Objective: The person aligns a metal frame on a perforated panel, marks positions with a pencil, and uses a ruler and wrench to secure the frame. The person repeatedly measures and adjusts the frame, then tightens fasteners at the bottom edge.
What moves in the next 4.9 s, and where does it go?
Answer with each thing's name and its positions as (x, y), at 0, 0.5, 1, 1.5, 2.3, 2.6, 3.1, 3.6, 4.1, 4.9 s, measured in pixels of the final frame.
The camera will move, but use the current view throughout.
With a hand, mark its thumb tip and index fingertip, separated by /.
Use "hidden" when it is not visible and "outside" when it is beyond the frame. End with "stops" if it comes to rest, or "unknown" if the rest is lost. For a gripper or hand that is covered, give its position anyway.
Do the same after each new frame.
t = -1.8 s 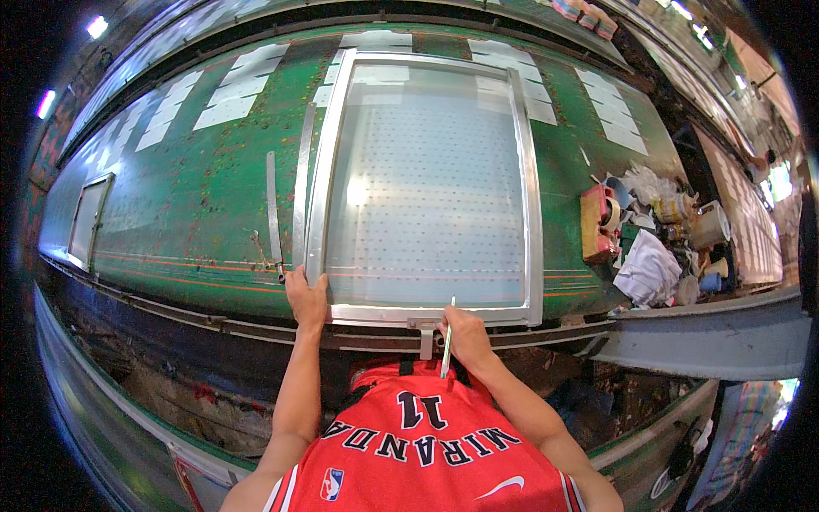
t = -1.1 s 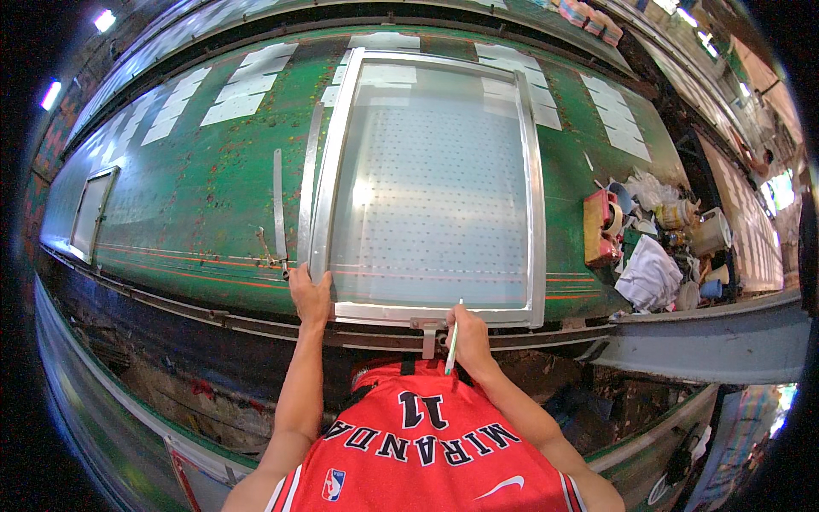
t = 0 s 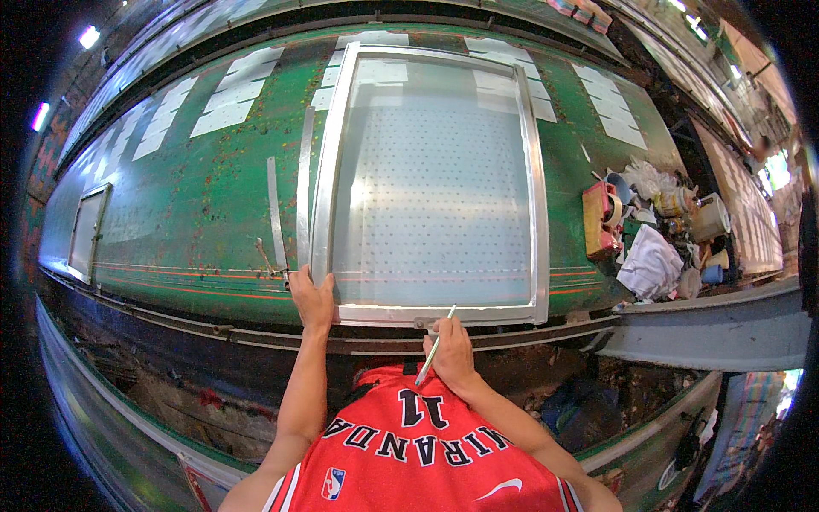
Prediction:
pale green pencil: (435, 346) (434, 348) (545, 283) stops
right hand: (430, 338)/(436, 328) (424, 336)/(437, 329) (531, 269)/(549, 268) stops

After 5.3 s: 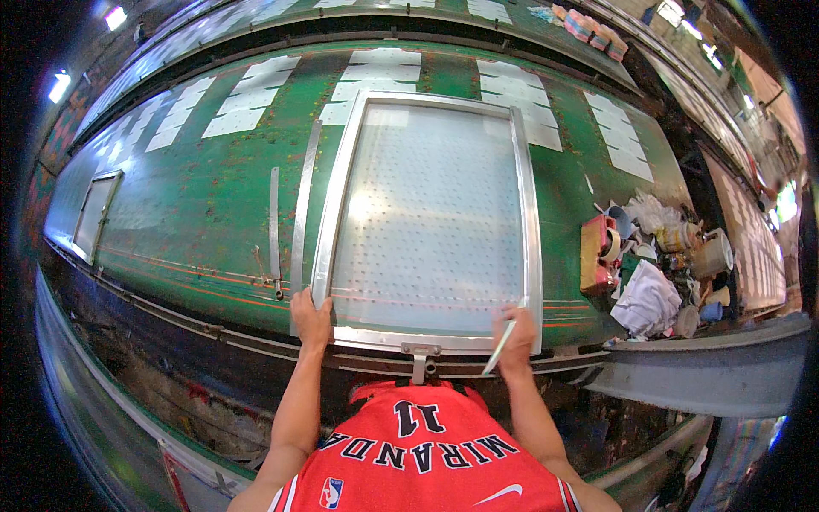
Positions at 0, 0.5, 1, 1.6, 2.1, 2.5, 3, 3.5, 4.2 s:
pale green pencil: (505, 337) (420, 362) (418, 365) (418, 366) (528, 308) (535, 309) stops
right hand: (494, 318)/(507, 315) (414, 361)/(424, 347) (415, 358)/(423, 348) (413, 353)/(421, 350) (522, 293)/(537, 294) (527, 297)/(540, 297) stops

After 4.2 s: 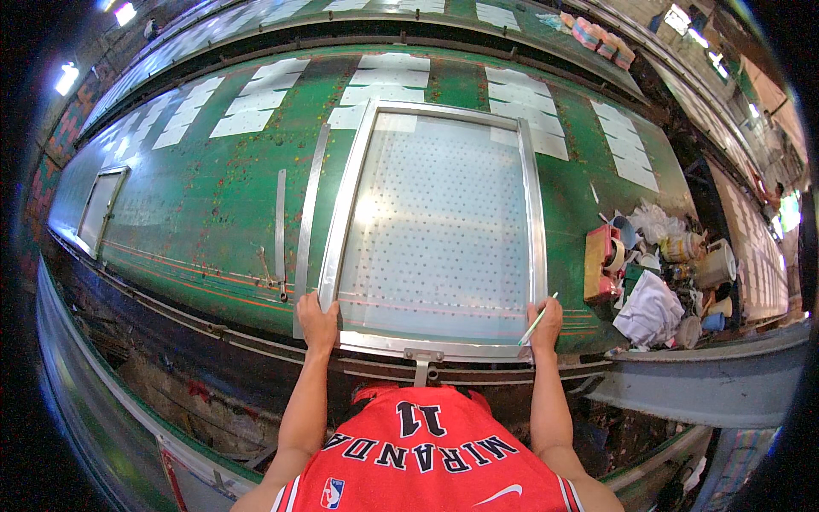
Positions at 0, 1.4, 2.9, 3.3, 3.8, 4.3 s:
pale green pencil: (537, 320) (543, 316) (294, 275) (288, 261) stops
short steel ruler: (280, 225) (280, 225) (263, 213) (340, 222) (418, 215) (443, 224)
left hand: (334, 305)/(317, 293) (332, 303)/(316, 294) (271, 263)/(269, 266) (310, 276)/(307, 280) (389, 280)/(383, 283) (347, 254)/(326, 236)
right hand: (531, 306)/(542, 309) (536, 299)/(548, 296) (311, 262)/(306, 248) (349, 234)/(357, 225) (411, 237)/(412, 234) (436, 239)/(442, 232)

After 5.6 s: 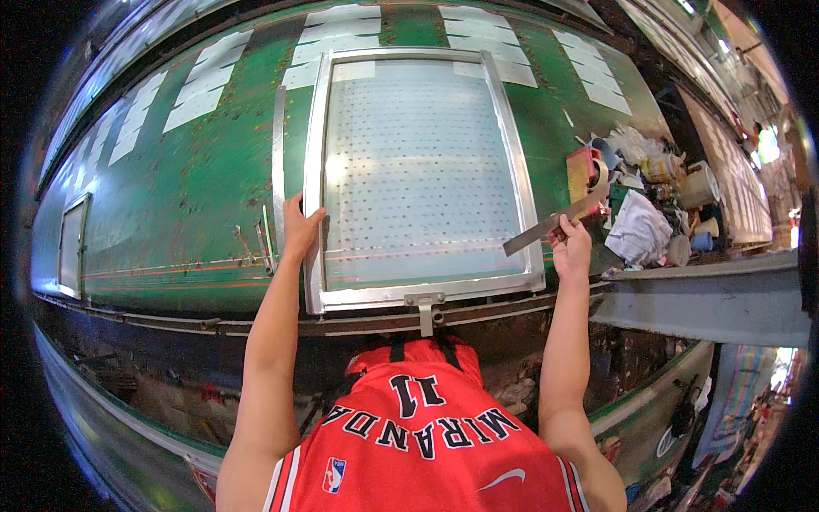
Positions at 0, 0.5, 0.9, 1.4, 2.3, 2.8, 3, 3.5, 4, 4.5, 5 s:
short steel ruler: (561, 219) (555, 224) (530, 215) (477, 206) (412, 155) (408, 121) (401, 121) (399, 164) (405, 171) (399, 158) (395, 161)
left hand: (323, 212)/(305, 193) (324, 211)/(306, 194) (324, 211)/(304, 194) (323, 217)/(302, 198) (345, 183)/(351, 185) (328, 158)/(320, 149) (328, 160)/(322, 151) (318, 186)/(317, 177) (318, 209)/(316, 197) (323, 187)/(317, 173) (336, 177)/(336, 165)
right hand: (562, 216)/(562, 216) (559, 222)/(559, 223) (533, 211)/(536, 216) (477, 204)/(481, 203) (409, 164)/(412, 151) (403, 126)/(407, 120) (395, 127)/(401, 121) (394, 172)/(400, 160) (400, 178)/(408, 169) (392, 166)/(400, 155) (387, 170)/(395, 160)

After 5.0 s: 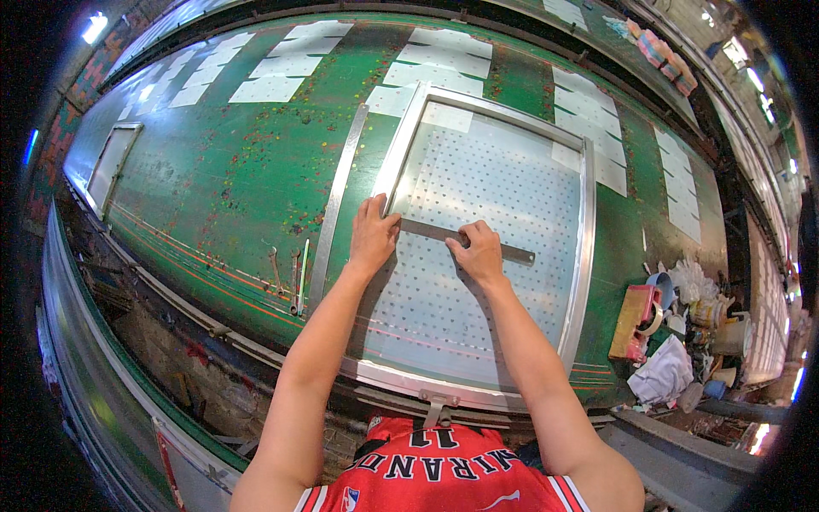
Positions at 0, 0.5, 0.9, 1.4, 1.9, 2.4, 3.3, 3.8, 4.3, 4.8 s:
pale green pencil: (303, 273) (303, 273) (303, 273) (303, 273) (303, 273) (303, 273) (303, 273) (302, 270) (376, 287) (457, 270)
right hand: (449, 243)/(461, 234) (443, 243)/(459, 230) (443, 244)/(456, 232) (435, 242)/(457, 233) (433, 241)/(456, 233) (433, 241)/(455, 233) (453, 247)/(468, 234) (448, 265)/(456, 253) (421, 286)/(419, 265) (452, 250)/(456, 239)

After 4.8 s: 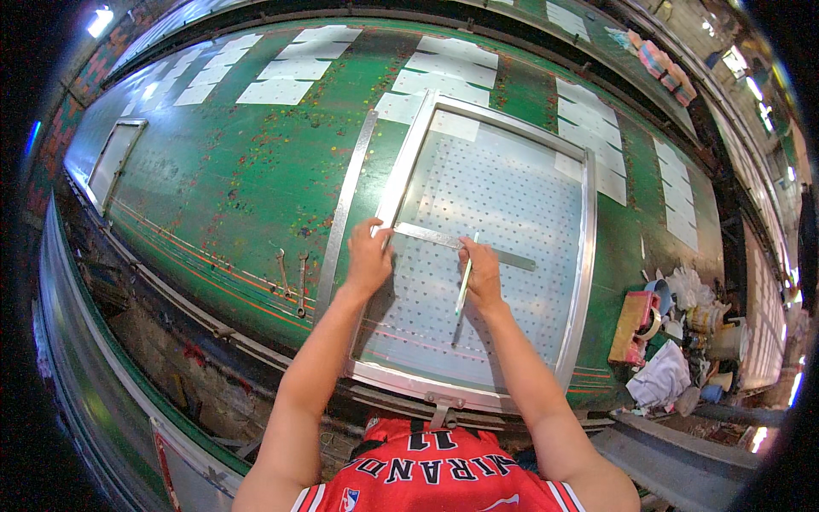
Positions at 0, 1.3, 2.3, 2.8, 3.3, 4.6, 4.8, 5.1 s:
pale green pencil: (466, 275) (491, 244) (472, 234) stops
left hand: (391, 251)/(390, 236) (399, 235)/(400, 223) unknown
right hand: (458, 256)/(462, 245) (464, 235)/(464, 231) (445, 241)/(449, 242) stops

